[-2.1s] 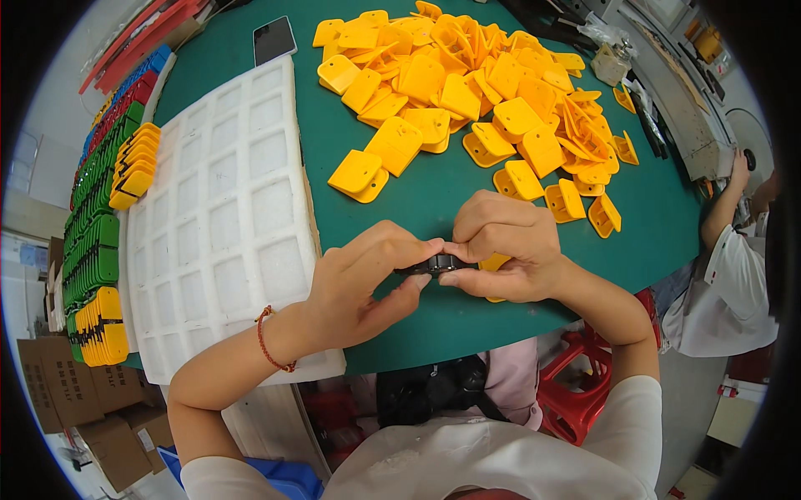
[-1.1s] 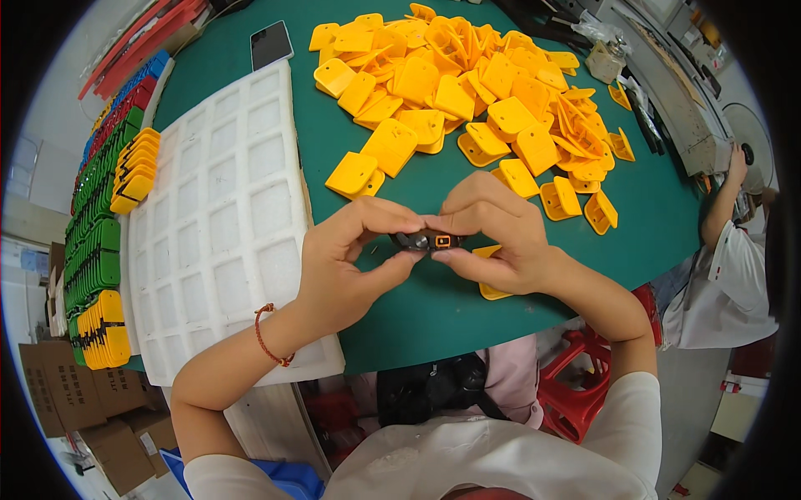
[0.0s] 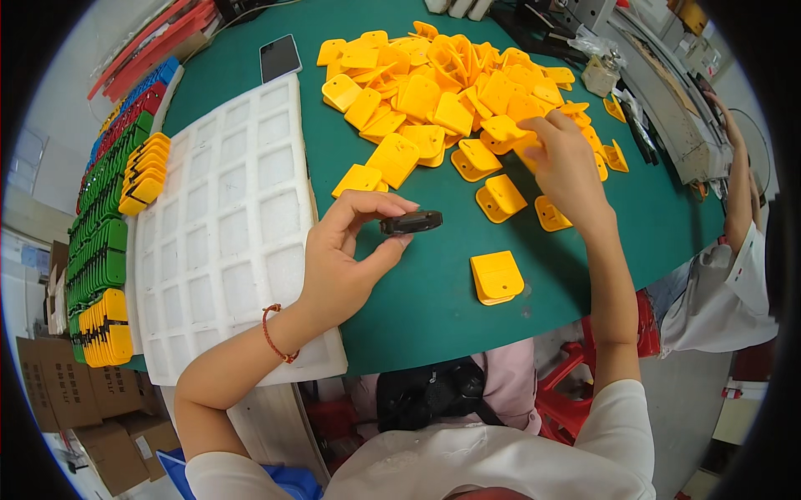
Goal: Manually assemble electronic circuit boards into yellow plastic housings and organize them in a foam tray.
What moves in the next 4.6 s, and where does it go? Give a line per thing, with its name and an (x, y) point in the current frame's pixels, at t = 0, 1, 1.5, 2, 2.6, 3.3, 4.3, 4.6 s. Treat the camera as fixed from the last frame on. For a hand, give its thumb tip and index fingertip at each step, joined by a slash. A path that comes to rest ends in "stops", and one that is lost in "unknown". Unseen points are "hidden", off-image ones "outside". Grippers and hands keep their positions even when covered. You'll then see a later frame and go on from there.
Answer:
black round watch-like electronic module: (412, 222) (406, 215) (416, 234) (415, 245) (141, 184) (134, 191) hidden hidden
yellow plastic clip: (532, 151) (442, 214) (396, 267) (400, 271) hidden hidden hidden hidden
yellow plastic clip: (501, 197) (501, 197) (486, 174) (439, 218) (157, 186) (149, 195) (136, 214) (136, 214)
black round watch-like electronic module: hidden hidden hidden (653, 205) (653, 205) (653, 205) (588, 179) (405, 224)
left hand: (401, 243)/(397, 212) (402, 237)/(388, 204) (413, 242)/(402, 198) (422, 251)/(406, 206) (147, 196)/(141, 176) (141, 206)/(131, 180) (431, 260)/(449, 226) (369, 191)/(404, 180)
right hand: (535, 153)/(530, 129) (473, 243)/(467, 188) (491, 194)/(505, 169) (456, 199)/(448, 206) (443, 249)/(471, 231) (455, 251)/(486, 232) (573, 203)/(602, 135) (422, 256)/(400, 171)

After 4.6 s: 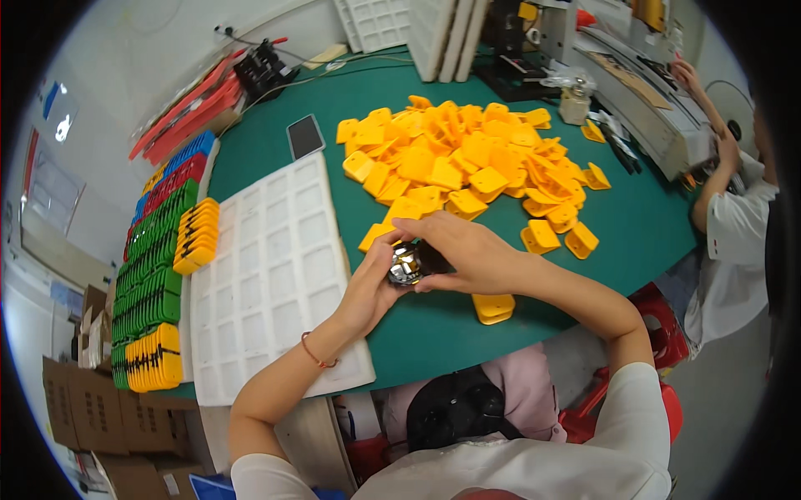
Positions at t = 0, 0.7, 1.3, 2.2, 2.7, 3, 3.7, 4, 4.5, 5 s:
black round watch-like electronic module: (408, 262) (396, 260) (410, 262) (411, 268) (414, 269) (418, 282) (404, 277) (414, 274) (404, 267) (396, 259)
yellow plastic clip: (466, 204) (466, 204) (466, 204) (466, 204) (466, 204) (466, 204) (466, 204) (466, 204) (466, 204) (442, 223)
left hand: (381, 242)/(409, 232) (372, 242)/(401, 230) (398, 268)/(409, 231) (403, 273)/(411, 235) (411, 283)/(408, 262) (406, 286)/(412, 274) (416, 293)/(412, 265) (411, 289)/(403, 270) (404, 280)/(395, 257) (392, 273)/(391, 253)
right hand: (426, 288)/(400, 225) (434, 280)/(421, 242) (433, 285)/(417, 256) (434, 290)/(417, 265) (431, 277)/(426, 249) (431, 292)/(439, 276) (429, 286)/(422, 241) (429, 290)/(424, 262) (434, 264)/(435, 241) (454, 229)/(448, 204)

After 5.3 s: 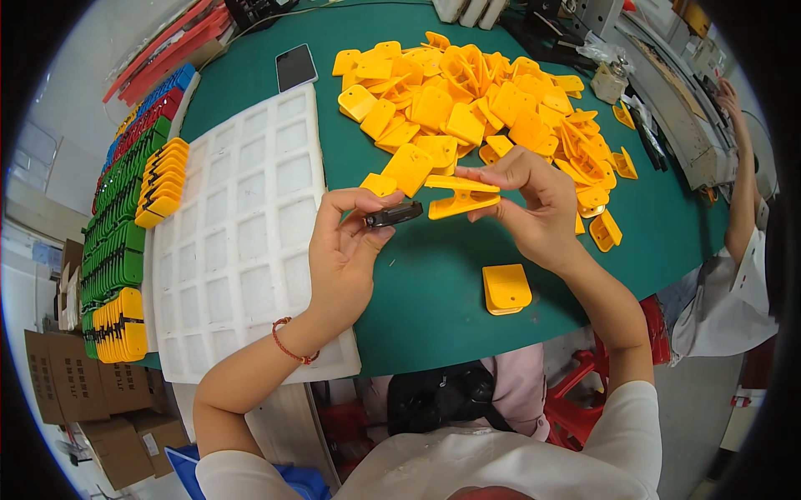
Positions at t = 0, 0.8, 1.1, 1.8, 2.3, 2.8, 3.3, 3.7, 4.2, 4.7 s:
black round watch-like electronic module: (393, 215) (400, 229) (395, 247) (415, 238) (407, 236) (410, 238) (387, 206) (143, 221) (153, 214) hidden
yellow plastic clip: (462, 196) (423, 233) (413, 255) (379, 252) (380, 253) (384, 254) (365, 225) hidden hidden hidden
yellow plastic clip: (408, 169) (408, 169) (422, 180) (443, 184) (469, 185) (441, 226) (428, 212) (143, 233) (156, 225) (156, 226)
left hand: (389, 231)/(378, 208) (399, 241)/(398, 218) (395, 247)/(399, 233) (422, 260)/(395, 211) (421, 254)/(389, 232) (430, 260)/(386, 241) (401, 228)/(373, 182) (153, 234)/(144, 213) (156, 225)/(151, 207) (151, 207)/(151, 188)
right hand: (481, 206)/(484, 187) (441, 190)/(420, 156) (435, 201)/(429, 173) (463, 194)/(465, 161) (489, 198)/(483, 121) (462, 231)/(461, 187) (472, 217)/(462, 144) (609, 219)/(605, 184) (645, 228)/(642, 203) (667, 221)/(683, 188)

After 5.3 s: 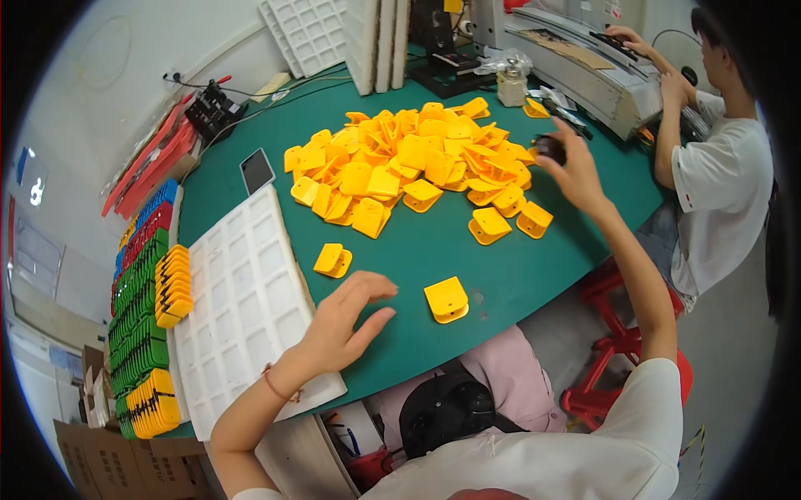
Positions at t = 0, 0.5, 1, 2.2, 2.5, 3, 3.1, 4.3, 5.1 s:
black round watch-like electronic module: (551, 150) (369, 268) (363, 271) (365, 265) (371, 268) (372, 272) (372, 272) (375, 274) (382, 299)
left hand: (379, 313)/(387, 296) (331, 256)/(361, 245) (335, 262)/(362, 247) (349, 277)/(357, 242) (358, 282)/(361, 245) (364, 288)/(359, 245) (365, 289)/(361, 246) (367, 293)/(368, 252) (387, 309)/(371, 288)
right hand: (540, 163)/(551, 121) (385, 296)/(352, 242) (394, 289)/(367, 252) (387, 286)/(369, 241) (389, 295)/(370, 253) (390, 295)/(367, 257) (389, 296)/(367, 257) (388, 299)/(373, 261) (389, 312)/(396, 290)

